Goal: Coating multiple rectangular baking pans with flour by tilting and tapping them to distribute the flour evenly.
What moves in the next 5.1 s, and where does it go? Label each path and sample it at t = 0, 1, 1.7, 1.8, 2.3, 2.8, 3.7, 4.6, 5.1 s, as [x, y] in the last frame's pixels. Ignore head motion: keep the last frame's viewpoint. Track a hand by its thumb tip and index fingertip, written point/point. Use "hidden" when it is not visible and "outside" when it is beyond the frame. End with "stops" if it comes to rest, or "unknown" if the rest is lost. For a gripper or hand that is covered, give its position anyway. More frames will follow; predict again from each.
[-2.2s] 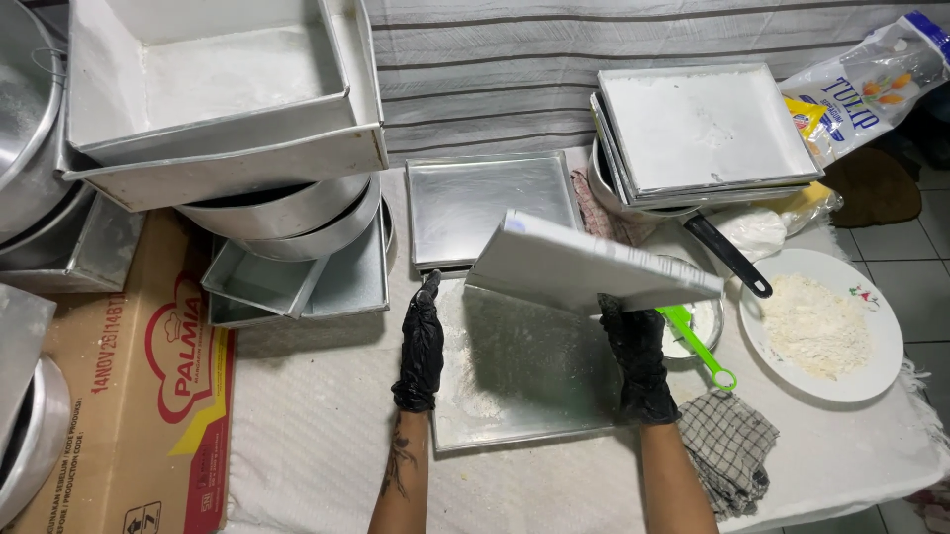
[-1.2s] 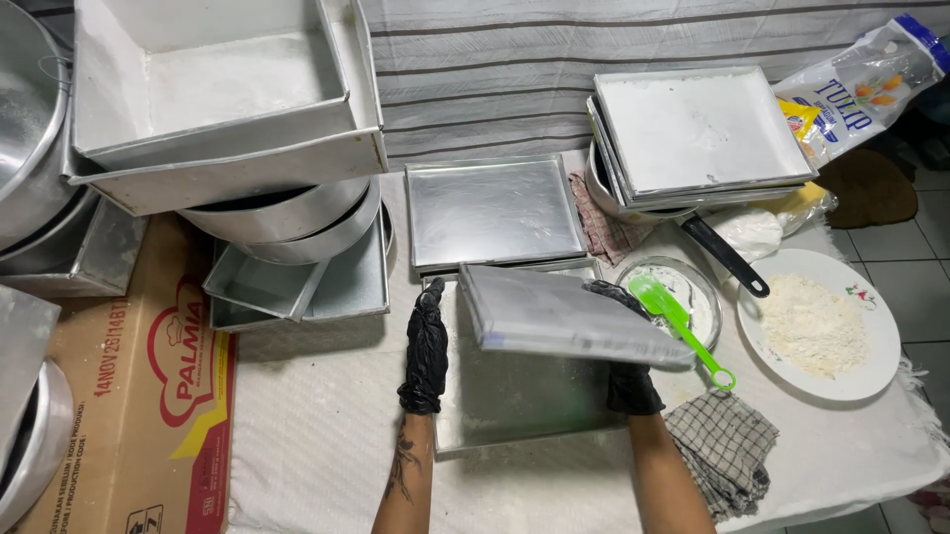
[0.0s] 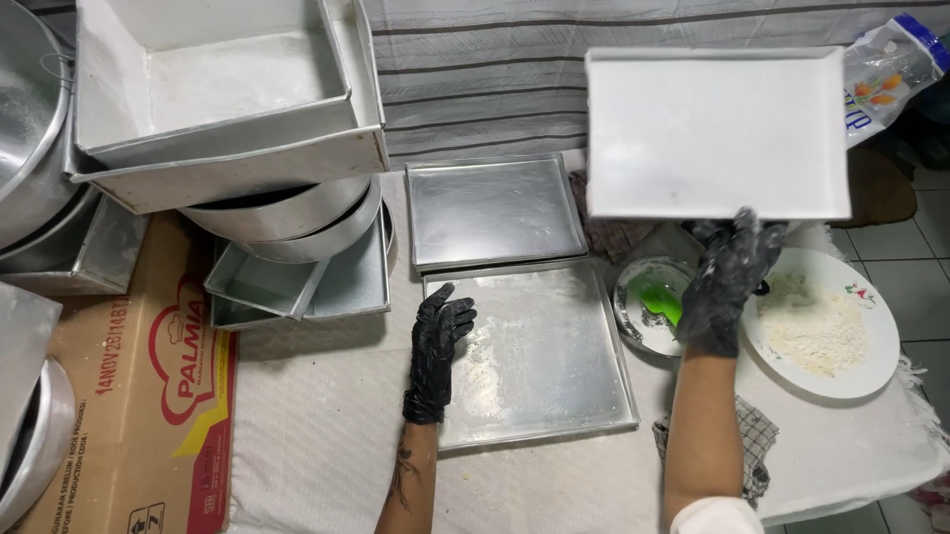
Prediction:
green plastic spatula: [663, 304] [663, 304] [663, 304] [663, 304] [663, 304] [663, 304] [686, 298] [676, 322] [660, 305]
left hand: [444, 307]/[449, 286] [432, 319]/[434, 294] [425, 315]/[421, 296] [428, 316]/[425, 296] [424, 316]/[425, 298] [422, 319]/[423, 300] [433, 326]/[428, 320] [431, 317]/[421, 292] [437, 269]/[435, 255]
right hand: [747, 214]/[781, 221] [752, 179]/[756, 184] [641, 219]/[663, 195] [636, 196]/[657, 166] [635, 174]/[642, 162] [659, 164]/[660, 157] [700, 323]/[697, 307] [695, 343]/[694, 332] [668, 312]/[668, 308]

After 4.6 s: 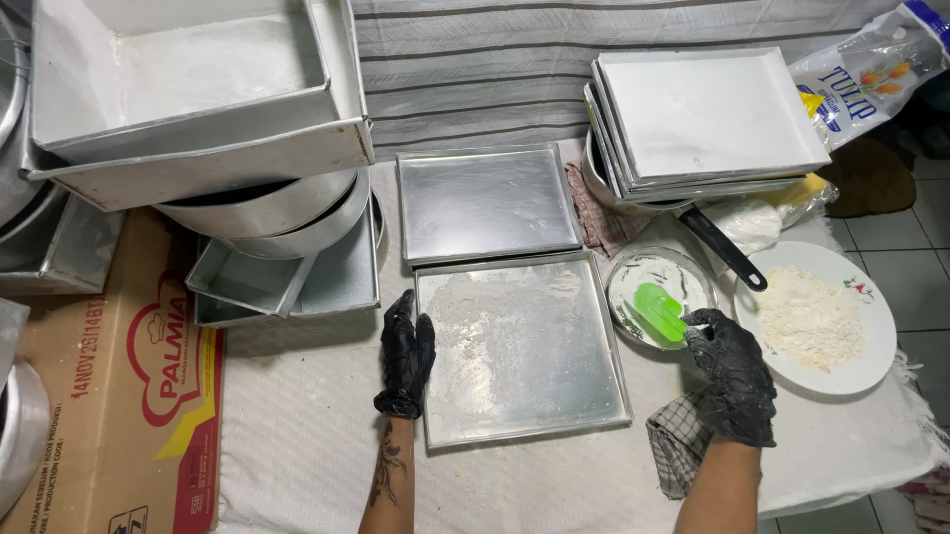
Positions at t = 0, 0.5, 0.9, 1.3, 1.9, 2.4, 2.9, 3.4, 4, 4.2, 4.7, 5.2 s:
rectangular metal baking pan: [487, 202] [487, 202] [490, 202] [496, 202] [481, 206] [485, 208] [483, 211] [483, 214] [487, 216] [485, 229] [515, 262] [515, 264]
green plastic spatula: [672, 320] [656, 303] [662, 301] [667, 292] [598, 316] [506, 289] [470, 345] [476, 406] [490, 387] [523, 345] [560, 251] [660, 297]
left hand: [421, 314]/[412, 288] [429, 264]/[427, 249] [419, 248]/[403, 238] [437, 241]/[414, 225] [443, 285]/[424, 258] [435, 274]/[416, 251] [433, 284]/[427, 267] [426, 274]/[408, 254] [438, 284]/[430, 268] [438, 297]/[428, 279] [434, 325]/[436, 305] [433, 326]/[434, 318]
right hand: [691, 338]/[690, 326] [664, 306]/[664, 302] [669, 300]/[669, 295] [663, 298]/[669, 283] [604, 326]/[611, 308] [499, 293]/[502, 277] [481, 357]/[477, 336] [500, 418]/[483, 400] [505, 392]/[507, 395] [541, 353]/[539, 349] [575, 277]/[578, 255] [676, 301]/[683, 285]

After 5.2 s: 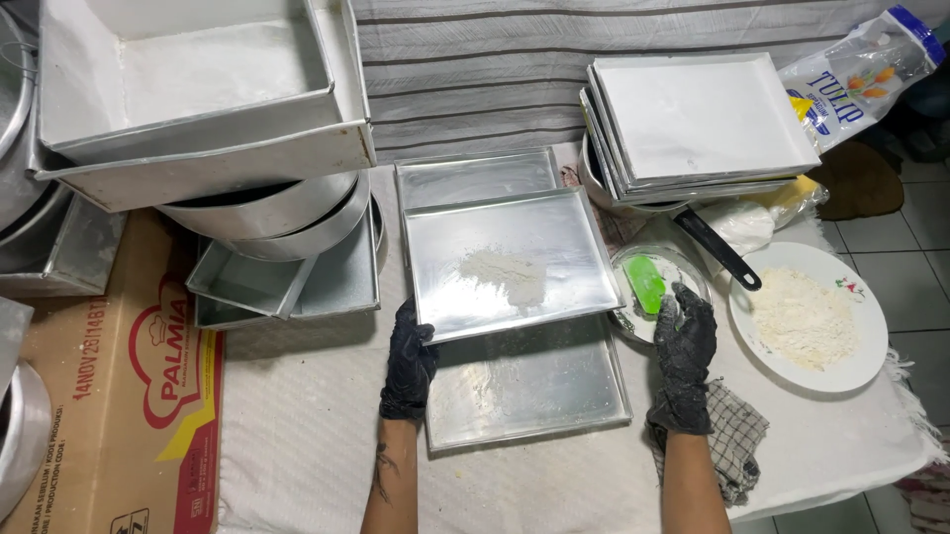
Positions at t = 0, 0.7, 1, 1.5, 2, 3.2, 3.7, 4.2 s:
rectangular metal baking pan: [511, 264] [535, 252] [527, 260] [512, 257] [535, 246] [490, 271] [505, 290] [519, 301]
green plastic spatula: [653, 295] [668, 317] stops
left hand: [430, 327]/[431, 319] [471, 370]/[468, 335] [405, 310]/[432, 295] [429, 330]/[431, 304] [438, 333]/[444, 297] [422, 351]/[417, 320] [428, 314]/[420, 281] [456, 352]/[455, 329]
right hand: [669, 300]/[676, 284] [514, 338]/[604, 299] [558, 319]/[594, 284] [582, 330]/[591, 291] [610, 308]/[614, 289] [556, 337]/[547, 306] [561, 320]/[570, 296] [639, 309]/[621, 277]

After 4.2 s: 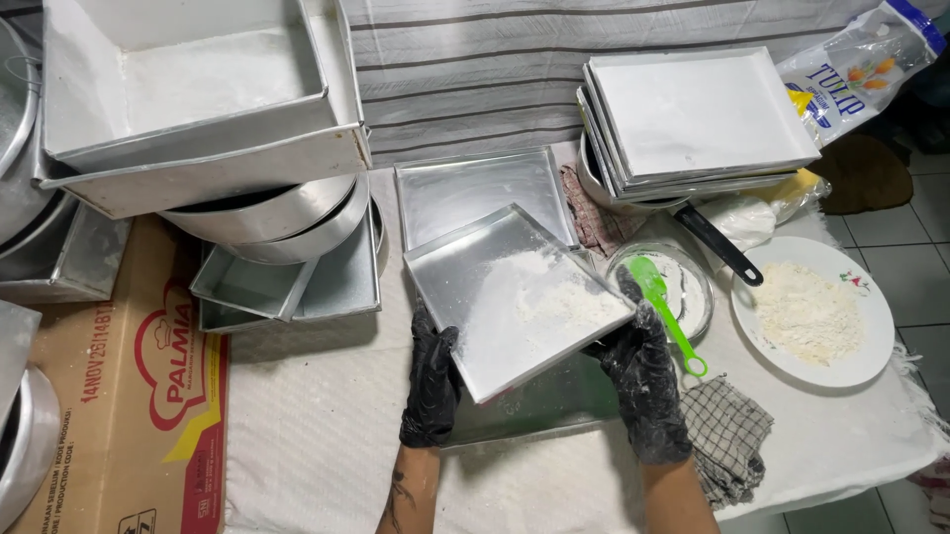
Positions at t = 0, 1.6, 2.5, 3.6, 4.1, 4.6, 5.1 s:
rectangular metal baking pan: [518, 301] [547, 293] [565, 251] [512, 274] [515, 334] [557, 259] [529, 275]
left hand: [457, 353]/[455, 331] [443, 332]/[439, 316] [482, 323]/[459, 296] [446, 300]/[403, 289] [432, 328]/[433, 295] [435, 317]/[438, 289] [436, 312]/[440, 290]
right hand: [637, 307]/[619, 276] [682, 301]/[671, 288] [602, 312]/[618, 301] [590, 302]/[607, 282] [589, 321]/[578, 296] [604, 279]/[624, 256] [596, 281]/[610, 265]

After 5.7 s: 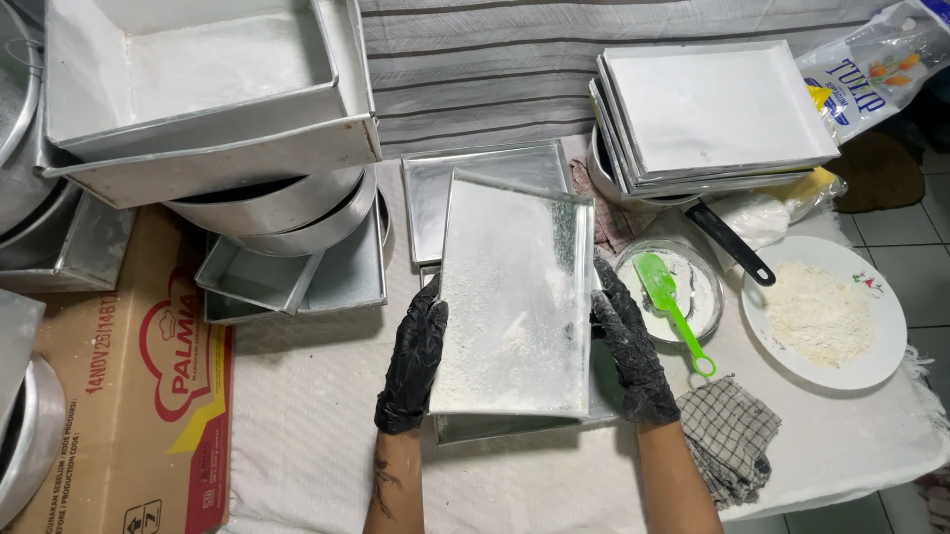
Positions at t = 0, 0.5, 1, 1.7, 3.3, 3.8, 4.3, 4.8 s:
rectangular metal baking pan: [514, 295] [482, 275] [519, 318] [540, 290] [531, 275] [551, 253] [539, 275] [551, 303]
left hand: [441, 310]/[434, 284] [450, 350]/[423, 336] [429, 334]/[420, 305] [435, 321]/[425, 284] [468, 334]/[463, 310] [481, 327]/[461, 294] [445, 336]/[433, 311] [433, 320]/[427, 299]
right hand: [586, 288]/[593, 269] [544, 291]/[556, 281] [612, 299]/[613, 278] [627, 278]/[631, 267] [601, 284]/[613, 265] [604, 276]/[620, 264] [677, 291]/[683, 259] [648, 292]/[665, 283]

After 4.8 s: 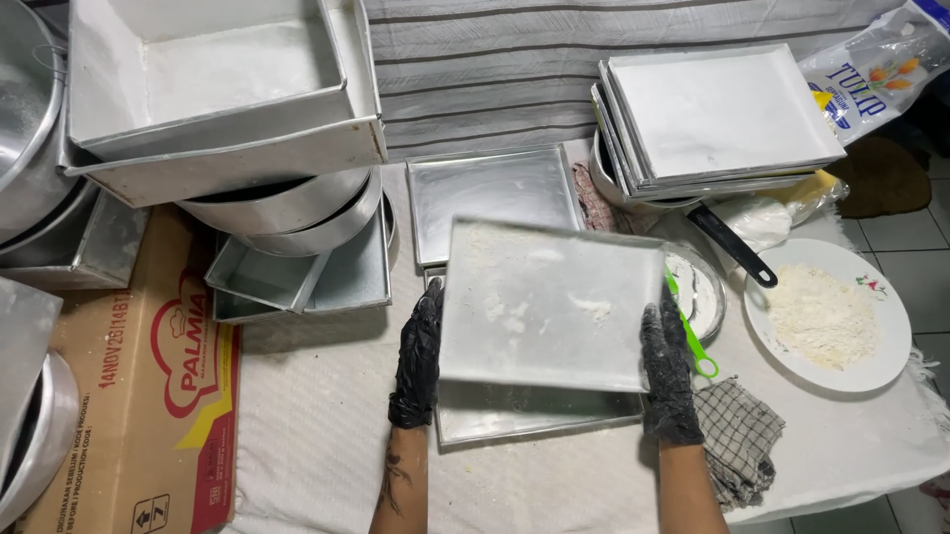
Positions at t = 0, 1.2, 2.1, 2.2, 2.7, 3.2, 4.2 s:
rectangular metal baking pan: [552, 306] [500, 307] [511, 285] [534, 266] [517, 277] [526, 266] [530, 263]
right hand: [647, 293]/[664, 284] [583, 320]/[589, 306] [592, 301]/[589, 296] [596, 308]/[598, 291] [595, 302]/[588, 301] [593, 296]/[590, 291] [596, 294]/[597, 289]

